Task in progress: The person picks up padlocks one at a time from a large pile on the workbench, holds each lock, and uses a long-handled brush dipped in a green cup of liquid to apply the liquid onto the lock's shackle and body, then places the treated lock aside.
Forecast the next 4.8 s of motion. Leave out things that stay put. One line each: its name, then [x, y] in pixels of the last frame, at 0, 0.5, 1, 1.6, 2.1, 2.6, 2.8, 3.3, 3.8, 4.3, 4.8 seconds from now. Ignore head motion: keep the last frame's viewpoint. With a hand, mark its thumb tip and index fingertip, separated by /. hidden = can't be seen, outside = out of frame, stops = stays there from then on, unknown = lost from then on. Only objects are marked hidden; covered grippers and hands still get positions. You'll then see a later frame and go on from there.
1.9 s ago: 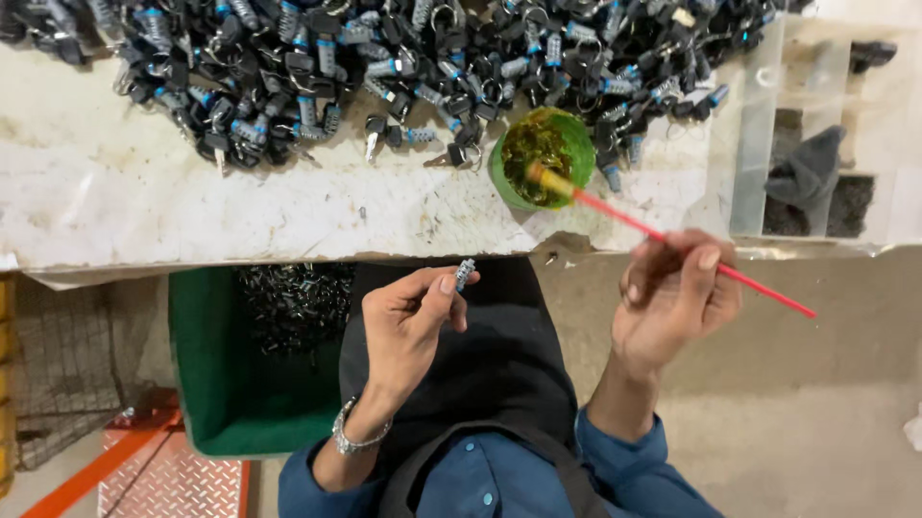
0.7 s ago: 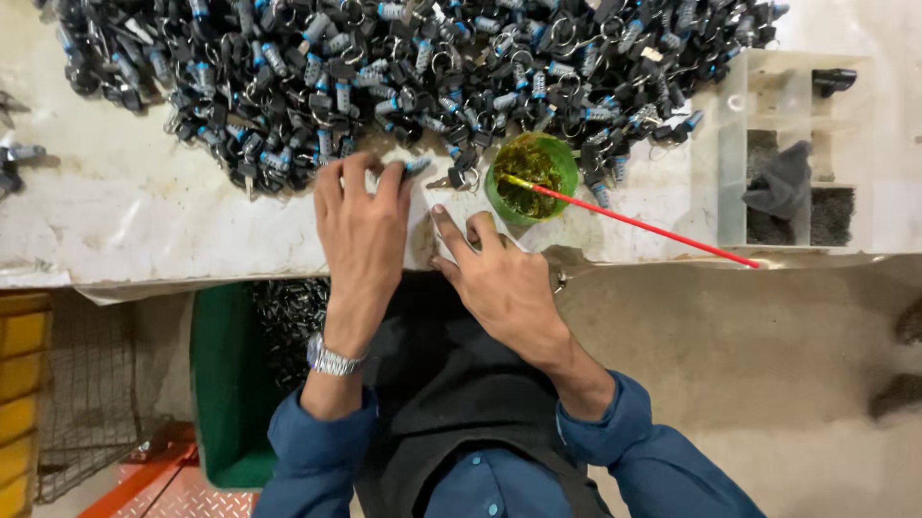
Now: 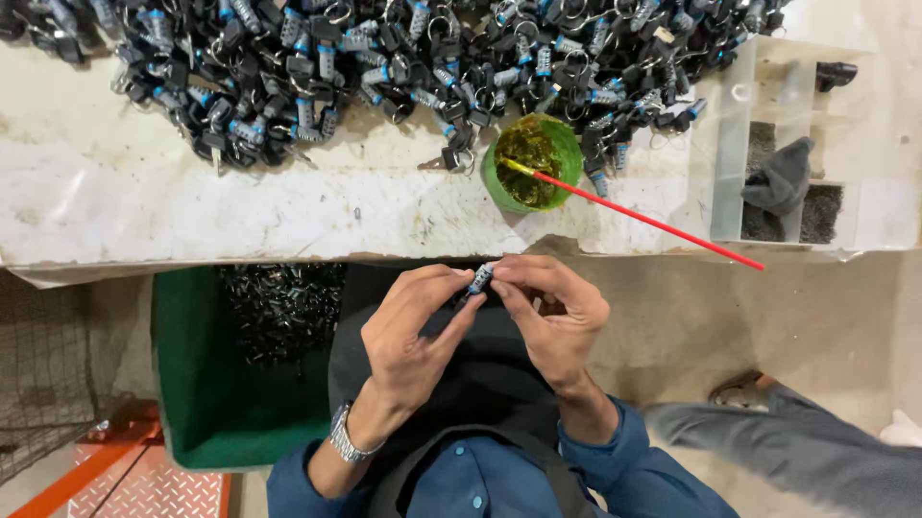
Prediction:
long red-handled brush: [634, 216] [634, 216] [634, 216] [619, 265] [603, 266] [633, 224] stops
grey-blue lock cylinder with keys: [478, 282] [485, 282] [494, 268] [462, 259] [458, 262] hidden hidden hidden hidden hidden hidden
grey-blue lock cylinder with keys: hidden hidden hidden hidden hidden hidden [276, 127] [300, 171] [355, 269] [411, 302] [376, 257]
left hand: [476, 298]/[463, 276] [479, 296]/[472, 279] [470, 287]/[480, 258] [464, 273]/[447, 248] [454, 277]/[437, 257] [313, 210]/[310, 185] [312, 162]/[296, 130] [317, 182]/[291, 155] [370, 256]/[351, 236] [425, 273]/[418, 264] [394, 244]/[386, 240]
right hand: [500, 285]/[507, 274] [501, 286]/[512, 277] [528, 257]/[525, 243] [661, 264]/[623, 264] [656, 261]/[620, 261] [584, 232]/[561, 232] [527, 309]/[520, 297] [443, 277]/[443, 232] [458, 279]/[453, 265] [463, 287]/[454, 278] [485, 272]/[484, 262]

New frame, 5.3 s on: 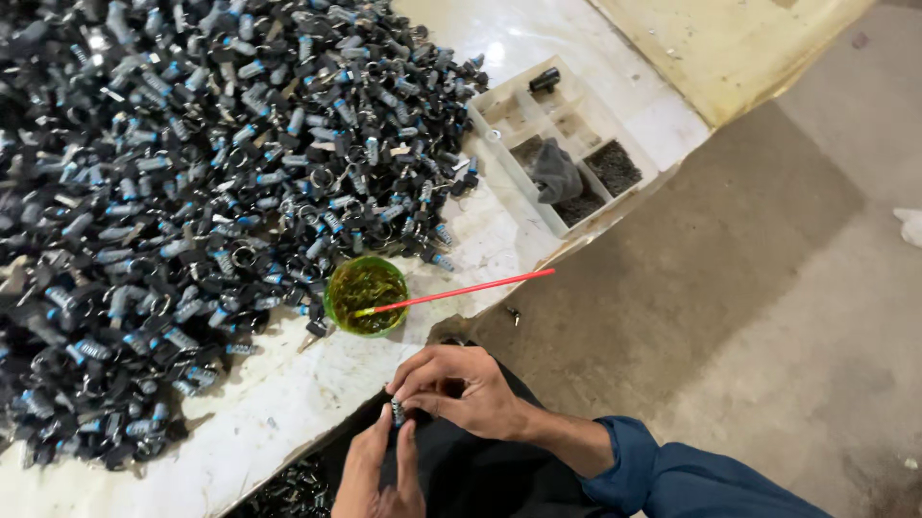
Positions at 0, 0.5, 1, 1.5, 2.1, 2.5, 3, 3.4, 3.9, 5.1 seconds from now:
long red-handled brush: [454, 292] [454, 292] [479, 279] [467, 327] [482, 276] [476, 284] stops
grey-blue lock cylinder with keys: [398, 411] [403, 407] [363, 415] [364, 413] [265, 501] hidden hidden hidden hidden hidden
grey-blue lock cylinder with keys: hidden hidden hidden hidden hidden hidden hidden hidden [325, 439] [423, 410]
left hand: [402, 431]/[378, 411] [410, 415]/[393, 410] [365, 422]/[341, 408] [377, 420]/[344, 412] [295, 491]/[258, 494] [174, 442]/[157, 404] [190, 413]/[181, 403] [220, 422]/[194, 413] [344, 427]/[306, 433] [424, 434]/[403, 421]
right hand: [409, 402]/[407, 393] [420, 404]/[422, 394] [511, 267]/[487, 273] [519, 291]/[500, 308] [499, 264]/[485, 266] [445, 373]/[446, 373] [385, 410]/[357, 390] [427, 411]/[415, 408] [439, 392]/[430, 385] [442, 407]/[443, 396]

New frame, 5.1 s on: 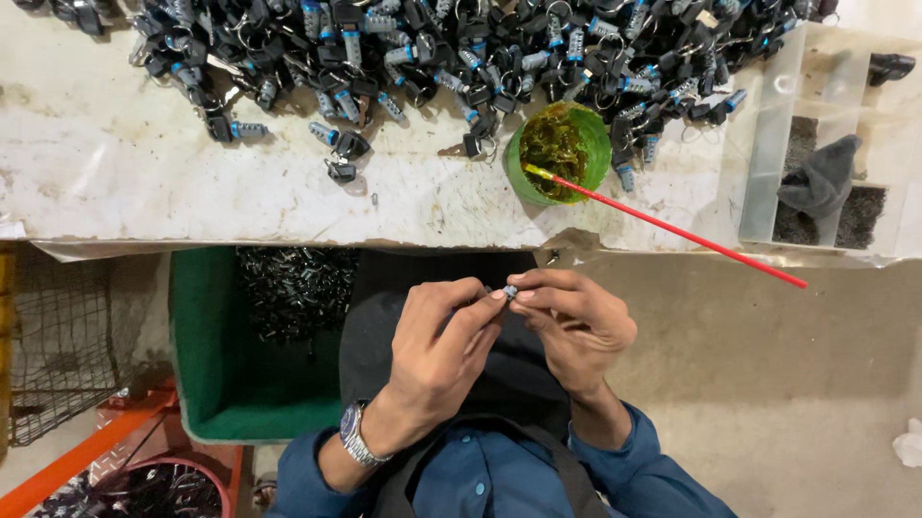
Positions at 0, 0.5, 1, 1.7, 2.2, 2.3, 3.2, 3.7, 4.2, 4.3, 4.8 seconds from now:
long red-handled brush: [664, 226] [664, 226] [664, 226] [664, 226] [675, 246] [697, 260] [704, 251] [649, 238] stops
grey-blue lock cylinder with keys: [507, 294] [521, 299] [510, 295] [436, 271] [460, 268] [457, 263] [329, 259] hidden hidden hidden hidden
grey-blue lock cylinder with keys: hidden hidden hidden [500, 221] [504, 209] [504, 209] [504, 209] [503, 213] [351, 288] [329, 303] hidden
left hand: [495, 313]/[499, 294] [503, 318]/[502, 291] [487, 313]/[481, 292] [425, 286]/[411, 260] [456, 284]/[441, 257] [457, 282]/[443, 255] [360, 275]/[338, 254] [513, 228]/[500, 195] [369, 253]/[357, 252] [336, 259]/[328, 259] [364, 194]/[332, 189]
right hand: [518, 302]/[529, 294] [530, 306]/[528, 284] [496, 318]/[498, 273] [480, 246]/[483, 212] [673, 235]/[646, 226] [705, 255]/[669, 247] [705, 247]/[674, 235] [651, 267]/[629, 262] [463, 261]/[460, 234] [446, 265]/[442, 225] [474, 247]/[474, 234]

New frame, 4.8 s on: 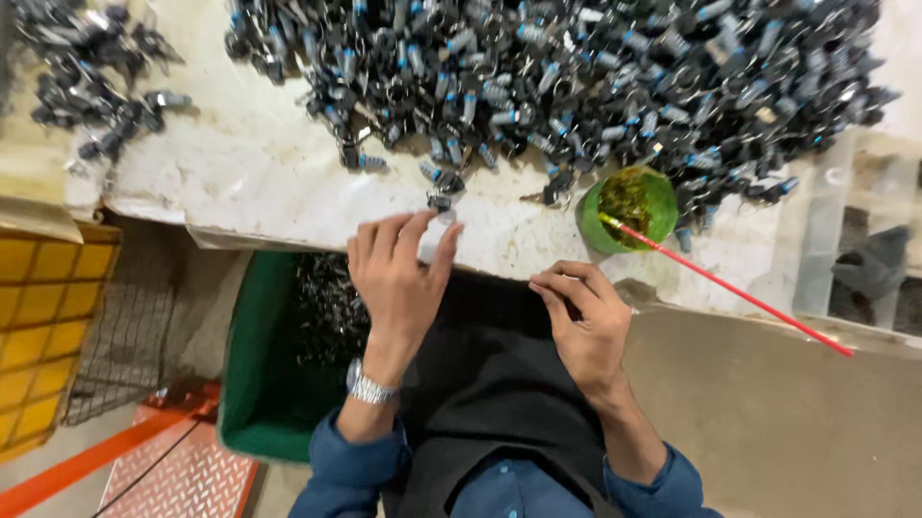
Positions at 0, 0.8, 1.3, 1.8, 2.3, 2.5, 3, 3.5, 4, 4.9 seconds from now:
long red-handled brush: [725, 285] [725, 285] [725, 285] [725, 285] [725, 285] [725, 285] [736, 276] [690, 284] [784, 277] [717, 257]
grey-blue lock cylinder with black key: [438, 177] [470, 227] [554, 292] [563, 312] [543, 297] [544, 301] [509, 277] [544, 275] [460, 275] hidden
black-headed keys on a ring: [439, 203] [439, 203] [439, 203] [439, 203] [439, 203] [439, 203] [439, 203] [439, 203] [439, 203] [425, 240]
left hand: [450, 225]/[424, 218] [480, 247]/[464, 217] [556, 321]/[555, 294] [562, 342]/[556, 321] [538, 337]/[533, 315] [538, 341]/[536, 325] [505, 291]/[498, 262] [545, 296]/[535, 263] [461, 285]/[451, 262] [432, 241]/[419, 219]
right hand: [536, 286]/[539, 273] [561, 282]/[561, 271] [579, 287]/[581, 278] [577, 288]/[582, 276] [548, 266]/[551, 253] [562, 283]/[567, 273] [702, 294]/[697, 273] [720, 324]/[694, 310] [799, 306]/[768, 287] [523, 268]/[531, 223]

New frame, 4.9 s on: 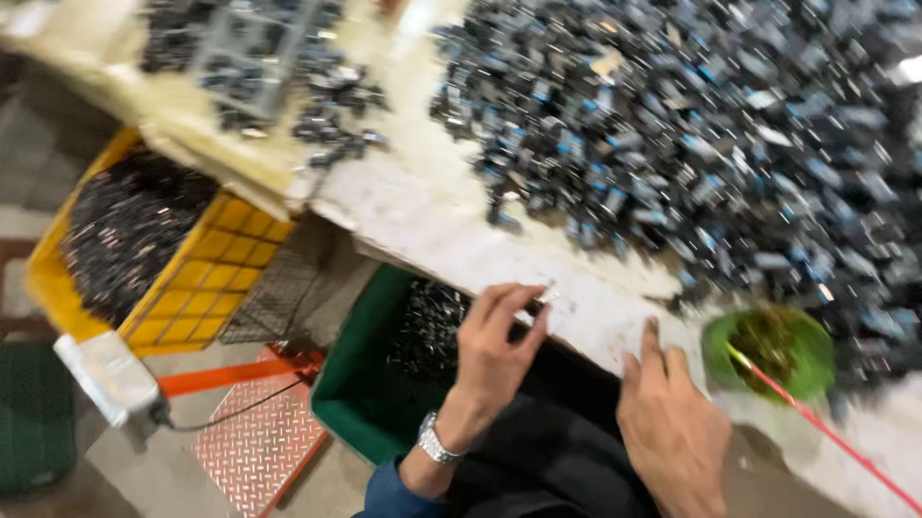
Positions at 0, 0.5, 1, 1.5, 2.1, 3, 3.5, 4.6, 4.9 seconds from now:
long red-handled brush: [833, 437] [833, 437] [833, 437] [833, 437] [833, 437] outside [850, 503] [886, 469] [886, 469]
black-headed keys on a ring: [534, 305] [362, 89] hidden hidden hidden hidden hidden hidden hidden
grey-blue lock cylinder with keys: [504, 220] [504, 220] [508, 220] [578, 308] [663, 416] [641, 382] [648, 390] hidden hidden
left hand: [541, 307]/[535, 284] [397, 161]/[360, 117] [490, 237]/[507, 214] [578, 320]/[567, 291] [661, 430]/[659, 400] [626, 395]/[631, 363] [640, 408]/[641, 374] [567, 284]/[562, 253] [563, 269]/[558, 249]
right hand: [626, 363]/[649, 320] [627, 348]/[659, 308] [616, 369]/[643, 327] [665, 414]/[666, 405] [686, 423]/[694, 420] outside outside [615, 390]/[633, 346] [643, 419]/[643, 406]

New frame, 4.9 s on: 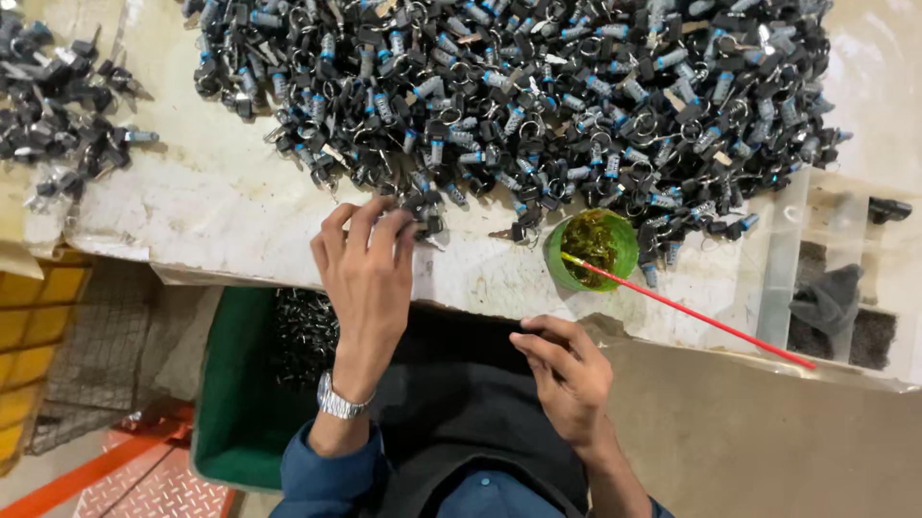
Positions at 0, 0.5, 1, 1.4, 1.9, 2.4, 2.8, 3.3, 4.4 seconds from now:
long red-handled brush: [687, 311] [687, 311] [687, 311] [687, 311] [687, 321] [656, 344] [703, 316] stops
grey-blue lock cylinder with keys: hidden [369, 205] [496, 311] [522, 338] [505, 328] [509, 323] [388, 316] hidden hidden
grey-blue lock cylinder with keys: hidden [426, 219] [426, 219] [426, 219] [426, 219] [426, 219] [426, 219] [432, 220] [509, 339]
grey-blue lock cylinder with keys: [408, 226] [395, 227] [380, 229] stops
left hand: [413, 230]/[401, 211] [395, 222]/[382, 203] [496, 330]/[490, 297] [519, 348]/[515, 323] [501, 342]/[498, 314] [507, 339]/[498, 310] [408, 326]/[395, 303] [424, 235]/[415, 216] [512, 356]/[503, 328]
right hand: [522, 343]/[518, 332] [500, 343]/[500, 334] [538, 337]/[539, 326] [537, 343]/[548, 336] [680, 321]/[662, 307] [695, 353]/[662, 345] [702, 320]/[684, 309] [494, 299]/[502, 269] [531, 339]/[533, 330]

